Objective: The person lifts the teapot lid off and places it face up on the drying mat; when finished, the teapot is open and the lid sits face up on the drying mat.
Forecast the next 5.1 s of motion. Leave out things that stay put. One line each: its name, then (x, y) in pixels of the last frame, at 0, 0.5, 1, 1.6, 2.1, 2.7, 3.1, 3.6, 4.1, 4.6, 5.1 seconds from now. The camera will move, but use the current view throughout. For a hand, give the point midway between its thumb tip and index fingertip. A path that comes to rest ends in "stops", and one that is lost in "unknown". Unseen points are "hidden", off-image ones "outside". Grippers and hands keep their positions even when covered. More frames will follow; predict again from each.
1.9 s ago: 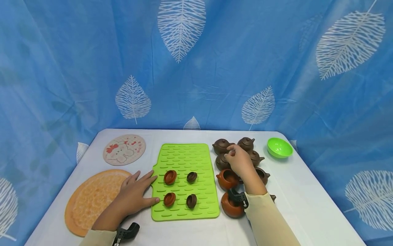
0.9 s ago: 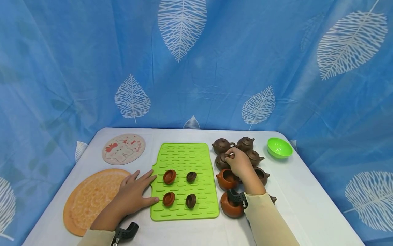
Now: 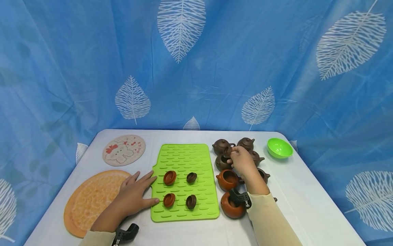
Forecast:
small dark brown teapot lid: (228, 151) (225, 150) (220, 149) (205, 149) (192, 151) (179, 155) (173, 157) (170, 162) stops
right hand: (233, 151) (227, 149) (221, 150) (205, 149) (192, 152) (180, 155) (175, 158) (172, 163) (173, 163) (175, 163) (185, 153)

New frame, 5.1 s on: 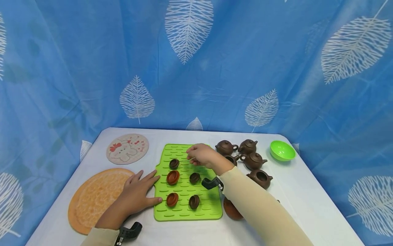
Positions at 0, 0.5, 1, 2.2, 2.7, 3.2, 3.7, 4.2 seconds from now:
brown clay teapot lid: (255, 156) (255, 156) (255, 156) (255, 156) (255, 156) (255, 156) (258, 152) (261, 149)
right hand: (188, 153) (208, 148) (236, 149) (264, 157) (260, 157) (260, 157) (264, 155) (260, 151)

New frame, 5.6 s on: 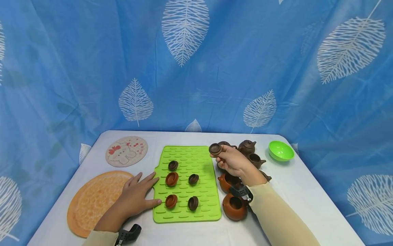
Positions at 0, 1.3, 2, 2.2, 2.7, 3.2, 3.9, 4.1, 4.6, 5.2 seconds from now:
brown clay teapot lid: (215, 149) (193, 164) stops
right hand: (215, 151) (195, 166) (198, 163) (200, 163) (209, 148) (227, 138) (225, 144) (226, 144) (226, 143) (228, 138)

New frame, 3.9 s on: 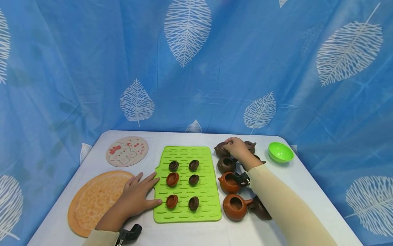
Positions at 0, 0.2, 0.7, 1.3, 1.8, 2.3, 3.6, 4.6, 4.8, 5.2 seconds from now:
brown clay teapot lid: (223, 146) (223, 146) (223, 144) (223, 137) (225, 137) (222, 138) (184, 143) (172, 152) stops
right hand: (226, 145) (226, 145) (226, 144) (228, 139) (227, 139) (222, 140) (185, 144) (175, 154) (176, 156) (178, 158)

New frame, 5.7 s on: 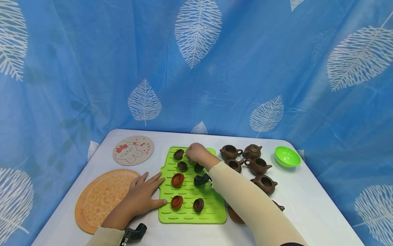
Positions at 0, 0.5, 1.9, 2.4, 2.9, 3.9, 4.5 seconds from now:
brown clay teapot lid: (253, 148) (253, 148) (253, 148) (254, 148) (255, 148) (257, 140) (236, 140)
right hand: (192, 154) (203, 149) (253, 141) (259, 147) (259, 148) (255, 141) (234, 141)

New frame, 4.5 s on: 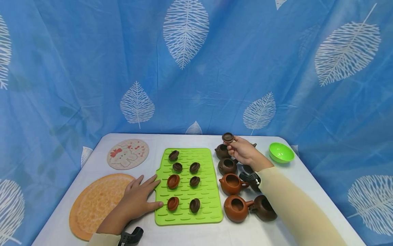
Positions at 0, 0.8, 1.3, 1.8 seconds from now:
brown clay teapot lid: (228, 138) (195, 146) (193, 153) (194, 154)
right hand: (228, 139) (198, 149) (196, 154) (199, 157)

